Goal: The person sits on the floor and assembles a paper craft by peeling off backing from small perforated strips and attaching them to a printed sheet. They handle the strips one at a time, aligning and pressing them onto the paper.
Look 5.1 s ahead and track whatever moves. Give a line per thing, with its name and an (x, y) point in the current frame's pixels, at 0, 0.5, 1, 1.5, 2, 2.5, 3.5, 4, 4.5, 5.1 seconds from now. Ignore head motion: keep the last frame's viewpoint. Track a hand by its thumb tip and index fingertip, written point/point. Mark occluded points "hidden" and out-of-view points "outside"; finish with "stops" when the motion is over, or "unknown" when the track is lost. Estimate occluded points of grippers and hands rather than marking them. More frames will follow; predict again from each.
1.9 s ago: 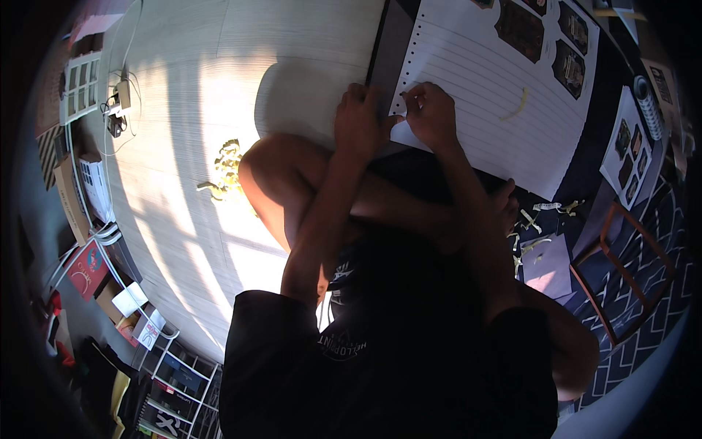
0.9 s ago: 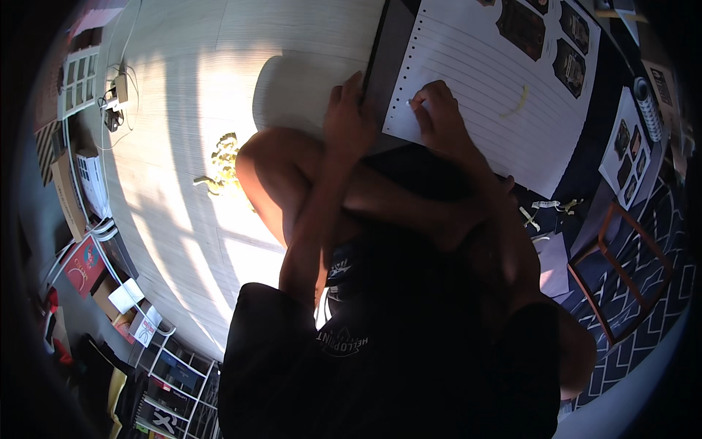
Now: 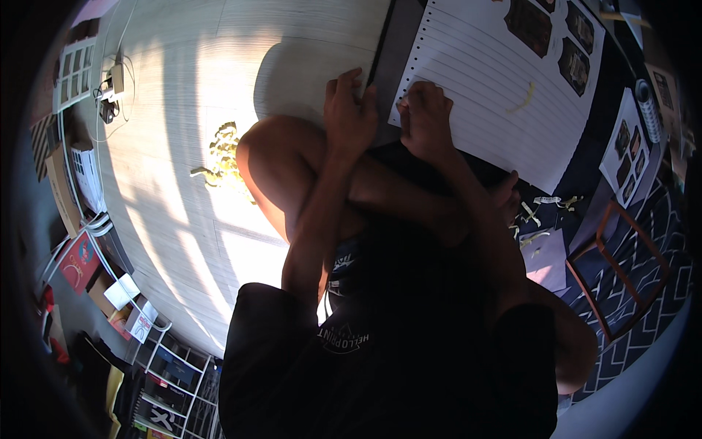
left hand: (372, 90)/(358, 71) (393, 99)/(360, 71) (371, 96)/(343, 65) (360, 85)/(340, 67) (364, 85)/(343, 69) (366, 85)/(342, 68) (361, 70)/(346, 63) (361, 64)/(345, 57) stops
right hand: (403, 110)/(405, 101) (617, 143)/(623, 140) (528, 228)/(529, 225) (553, 217)/(557, 217) (553, 214)/(554, 217) (587, 230)/(584, 224) (423, 127)/(421, 121) (407, 121)/(403, 116) (409, 126)/(407, 108) (397, 119)/(411, 95)

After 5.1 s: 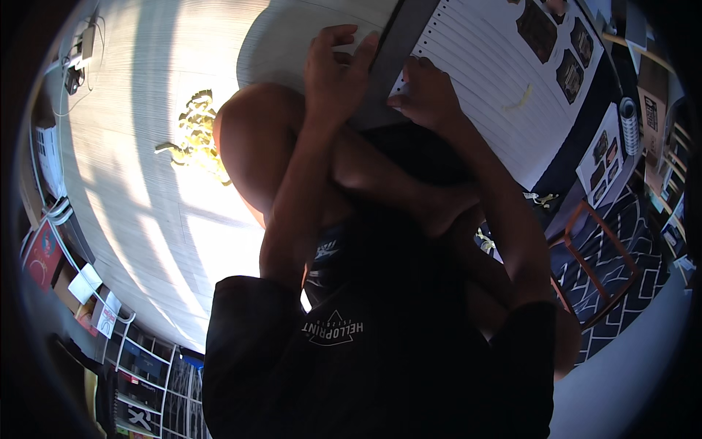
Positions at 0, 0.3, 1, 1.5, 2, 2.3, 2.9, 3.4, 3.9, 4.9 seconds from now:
curled yellow backing strip: hidden hidden hidden hidden hidden hidden (538, 202) (538, 202) (538, 202) (530, 216)
left hand: (374, 40)/(351, 32) (375, 41)/(350, 33) (442, 84)/(433, 33) (430, 89)/(427, 29) (441, 13)/outside (437, 11)/outside (451, 47)/(455, 5) (493, 87)/(492, 64) (515, 128)/(513, 125) (500, 223)/(505, 214)
right hand: (391, 102)/(408, 79) (384, 104)/(406, 73) (530, 195)/(551, 168) (564, 209)/(562, 208) (541, 210)/(537, 212) (532, 211)/(528, 211) (538, 220)/(528, 217) (514, 189)/(504, 194) (503, 220)/(508, 214) (520, 227)/(524, 230)

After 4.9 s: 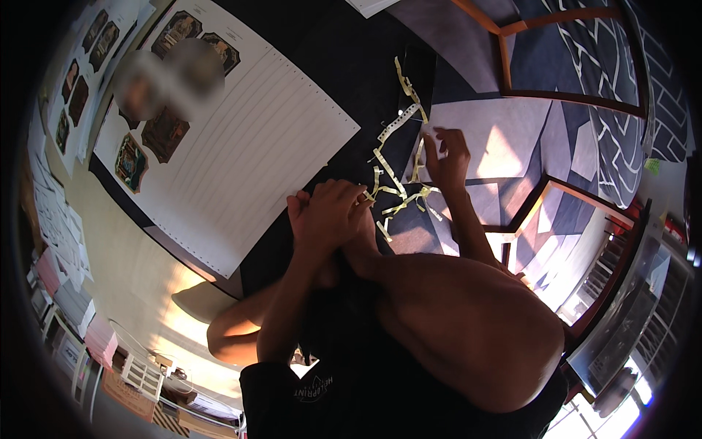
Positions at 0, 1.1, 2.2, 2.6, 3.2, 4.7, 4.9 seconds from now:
white perforated adhesive strip: (398, 123) (398, 123) (398, 123) (398, 123) (398, 123) (350, 203) (352, 209)
curled yellow backing strip: (421, 114) (451, 152) stops
tangle of yellow backing strips: (408, 199) (408, 199) (407, 192) (393, 178) (423, 163) (379, 193) (379, 193)
left hand: (370, 204)/(365, 189) (358, 199)/(354, 190) (349, 200)/(347, 193) (348, 201)/(343, 191) (346, 197)/(342, 186) (327, 192)/(311, 167) (327, 202)/(318, 170)
right hand: (426, 139)/(434, 134) (447, 169)/(454, 171) (417, 203)/(419, 197) (392, 185)/(397, 168) (418, 181)/(426, 171) (342, 193)/(327, 192) (346, 203)/(333, 208)

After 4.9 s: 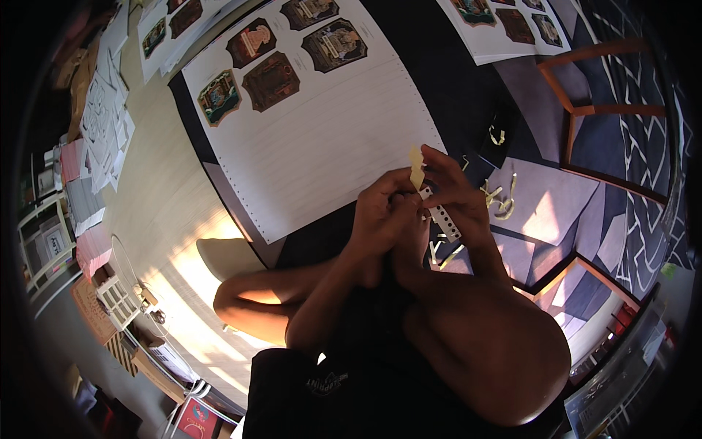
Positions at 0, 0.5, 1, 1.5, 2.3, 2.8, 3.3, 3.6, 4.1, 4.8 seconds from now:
white perforated adhesive strip: (437, 212) (402, 188) (440, 185) (425, 191) (410, 189) (401, 182) (397, 183) (396, 183) (396, 182) (405, 212)
left hand: (414, 200)/(413, 172) (398, 187)/(402, 170) (411, 193)/(407, 178) (408, 175)/(414, 174) (396, 172)/(403, 172) (386, 172)/(391, 168) (386, 182)/(383, 168) (382, 182)/(378, 168) (376, 186)/(372, 173) (401, 202)/(400, 193)
right hand: (431, 206)/(425, 204) (433, 202)/(426, 189) (448, 193)/(441, 188) (432, 189)/(429, 184) (420, 195)/(418, 186) (411, 201)/(405, 194) (408, 203)/(402, 196) (412, 201)/(407, 192) (420, 195)/(419, 178) (415, 201)/(415, 191)

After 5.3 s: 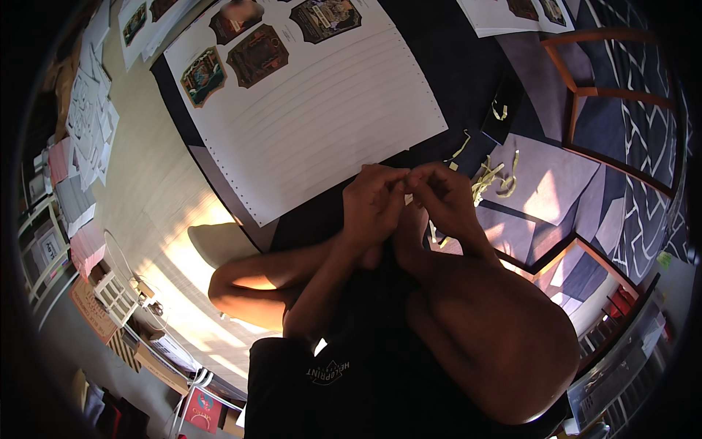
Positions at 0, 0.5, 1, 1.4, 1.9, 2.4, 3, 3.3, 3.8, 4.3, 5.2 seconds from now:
white perforated adhesive strip: (408, 192) (407, 190) (409, 176) (408, 177) (355, 153) (377, 192) (404, 185) (410, 165) (407, 156) (400, 134) (400, 123)
short wide yellow backing strip: hidden hidden hidden hidden (401, 181) (445, 186) hidden hidden hidden hidden hidden
left hand: (402, 182)/(404, 171) (400, 183)/(405, 172) (399, 183)/(406, 171) (401, 182)/(405, 171) (338, 141)/(347, 144) (363, 168)/(336, 129) (405, 202)/(362, 158) (417, 198)/(391, 154) (395, 135)/(388, 110) (390, 120)/(382, 99) (388, 126)/(381, 105)
right hand: (412, 181)/(409, 178) (413, 181)/(407, 181) (414, 181)/(407, 181) (414, 181)/(406, 180) (426, 194)/(426, 190) (461, 192)/(478, 178) (411, 177)/(403, 180) (417, 164)/(411, 157) (410, 154)/(404, 145) (412, 134)/(399, 126) (408, 130)/(405, 118)

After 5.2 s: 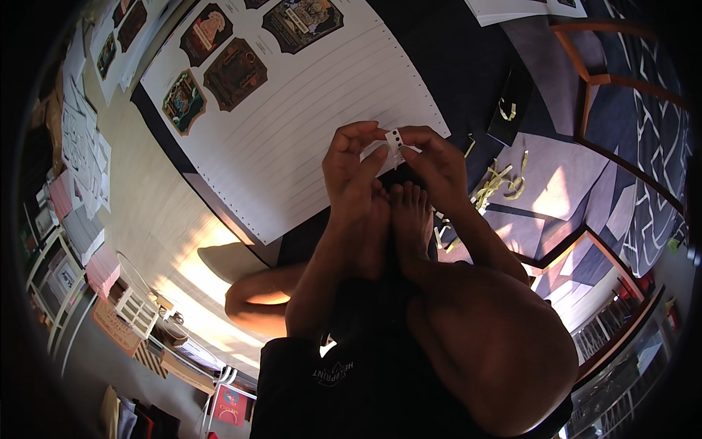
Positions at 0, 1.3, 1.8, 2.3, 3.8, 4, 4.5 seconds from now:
white perforated adhesive strip: (395, 145) (388, 115) (390, 105) (383, 39) stops
left hand: (382, 150)/(372, 125) (377, 124)/(367, 102) (377, 113)/(366, 88) (362, 48)/(362, 31) (352, 43)/(374, 24) (358, 42)/(365, 21) (378, 40)/(374, 27)
right hand: (404, 151)/(401, 138) (393, 123)/(386, 117) (396, 113)/(394, 110) (389, 44)/(385, 48) (386, 45)/(384, 45) (390, 41)/(386, 44) (390, 50)/(387, 46)

